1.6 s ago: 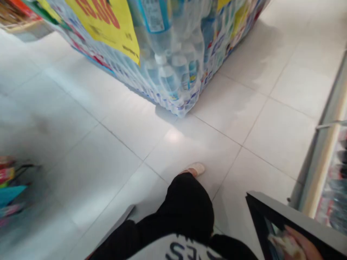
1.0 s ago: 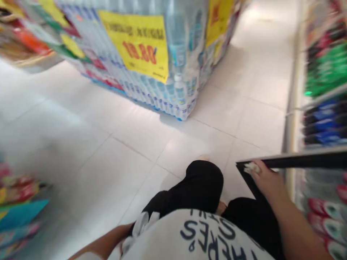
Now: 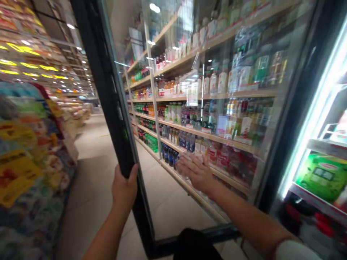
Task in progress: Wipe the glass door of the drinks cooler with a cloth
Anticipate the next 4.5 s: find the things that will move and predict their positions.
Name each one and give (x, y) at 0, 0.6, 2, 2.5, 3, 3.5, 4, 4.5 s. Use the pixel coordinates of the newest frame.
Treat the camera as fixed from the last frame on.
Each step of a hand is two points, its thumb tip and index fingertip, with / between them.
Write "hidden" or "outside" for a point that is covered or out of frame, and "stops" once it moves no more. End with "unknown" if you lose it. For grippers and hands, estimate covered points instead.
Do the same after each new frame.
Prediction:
crumpled beige cloth: (184, 162) (221, 145) (201, 170) (209, 162) (208, 162) (209, 160) (214, 156) (198, 160)
black-framed glass cooler door: (194, 118) (202, 113) (199, 118) (197, 119) (196, 120) (202, 119) (204, 114) (201, 115)
right hand: (189, 170)/(178, 165) (217, 158)/(210, 148) (207, 174)/(201, 165) (207, 172)/(205, 161) (207, 172)/(209, 161) (208, 170)/(205, 157) (212, 168)/(212, 157) (197, 171)/(191, 160)

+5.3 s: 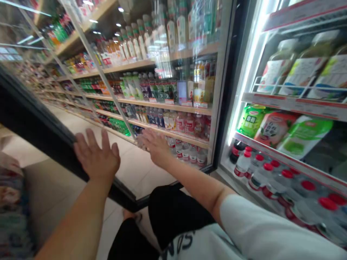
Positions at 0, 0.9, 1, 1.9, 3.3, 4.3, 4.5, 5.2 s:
crumpled beige cloth: (144, 139) (139, 127) (138, 129) (138, 120) (150, 126) (151, 98) (135, 130) (142, 119)
black-framed glass cooler door: (149, 90) (144, 81) (145, 80) (141, 80) (145, 81) (142, 83) stops
left hand: (118, 146)/(104, 131) (102, 167)/(104, 148) (104, 165)/(103, 146) (96, 123)/(83, 104) (95, 125)/(83, 107) (99, 125)/(88, 108) stops
right hand: (150, 147)/(138, 139) (144, 140)/(128, 130) (145, 139)/(129, 131) (145, 125)/(129, 119) (157, 131)/(146, 130) (151, 112)/(140, 98) (141, 129)/(128, 114) (149, 128)/(135, 117)

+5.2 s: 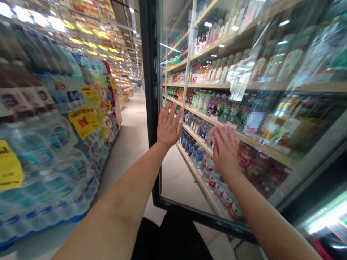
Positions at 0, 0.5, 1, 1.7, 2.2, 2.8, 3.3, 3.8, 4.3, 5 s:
crumpled beige cloth: (216, 134) (202, 138) (205, 128) (188, 132) (199, 127) (193, 127) (189, 137) (201, 136) (217, 132) (199, 111)
black-framed glass cooler door: (230, 105) (230, 105) (228, 105) (229, 106) (229, 101) (228, 102) (226, 104) (226, 102) (228, 102) (223, 104)
left hand: (182, 123)/(183, 109) (181, 123)/(183, 109) (182, 123)/(183, 110) (182, 123)/(183, 110) (200, 146)/(205, 126) (185, 135)/(189, 124) (193, 146)/(195, 134) (193, 138)/(201, 128) (208, 136)/(219, 131) (194, 127)/(203, 117)
right hand: (217, 145)/(214, 130) (208, 144)/(202, 131) (207, 137)/(202, 125) (192, 141)/(186, 128) (192, 139)/(199, 124) (225, 148)/(241, 136) (224, 150)/(243, 139) (223, 149)/(243, 139) (226, 142)/(245, 130) (226, 143)/(246, 131)

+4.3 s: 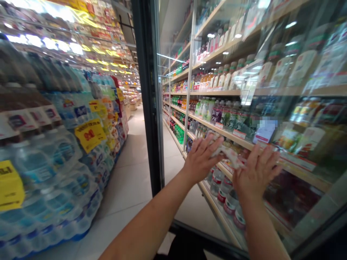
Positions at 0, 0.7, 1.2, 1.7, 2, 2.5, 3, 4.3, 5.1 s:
crumpled beige cloth: (223, 148) (202, 124) (206, 155) (197, 144) (202, 155) (200, 160) (196, 161) (201, 171) (192, 163)
black-framed glass cooler door: (234, 112) (229, 115) (232, 115) (231, 114) (232, 112) (231, 114) (230, 115) stops
left hand: (213, 152)/(226, 147) (196, 142)/(207, 131) (194, 156)/(208, 150) (193, 155)/(201, 145) (201, 166)/(204, 153) (198, 169)/(201, 155) (191, 169)/(199, 159) (190, 175)/(202, 166) (183, 172)/(192, 162)
right hand: (235, 158)/(258, 145) (235, 159)/(259, 147) (235, 160)/(259, 148) (224, 154)/(244, 140) (225, 157)/(243, 142) (223, 158)/(241, 144) (223, 160)/(241, 146) (220, 163)/(239, 151) (219, 165)/(238, 152)

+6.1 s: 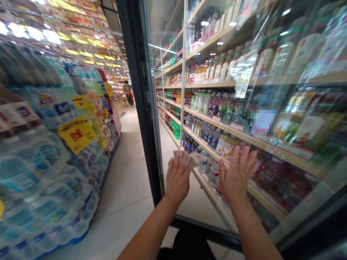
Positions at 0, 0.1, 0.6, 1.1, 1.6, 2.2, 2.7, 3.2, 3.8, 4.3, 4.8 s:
crumpled beige cloth: (191, 158) (180, 141) (177, 138) (187, 143) (195, 145) (200, 161) (194, 158) (193, 152) (179, 141) (203, 163) (200, 160)
black-framed glass cooler door: (229, 107) (229, 106) (229, 107) (228, 107) (229, 106) (230, 106) (229, 106) (229, 105) (230, 105) (238, 109) (260, 105)
left hand: (184, 168)/(192, 157) (179, 160)/(185, 146) (178, 160)/(183, 144) (188, 163)/(194, 149) (194, 165)/(200, 150) (193, 172)/(200, 158) (191, 170)/(195, 155) (192, 169)/(195, 154) (186, 161)/(184, 145) (198, 180)/(205, 166) (202, 163)/(197, 154)

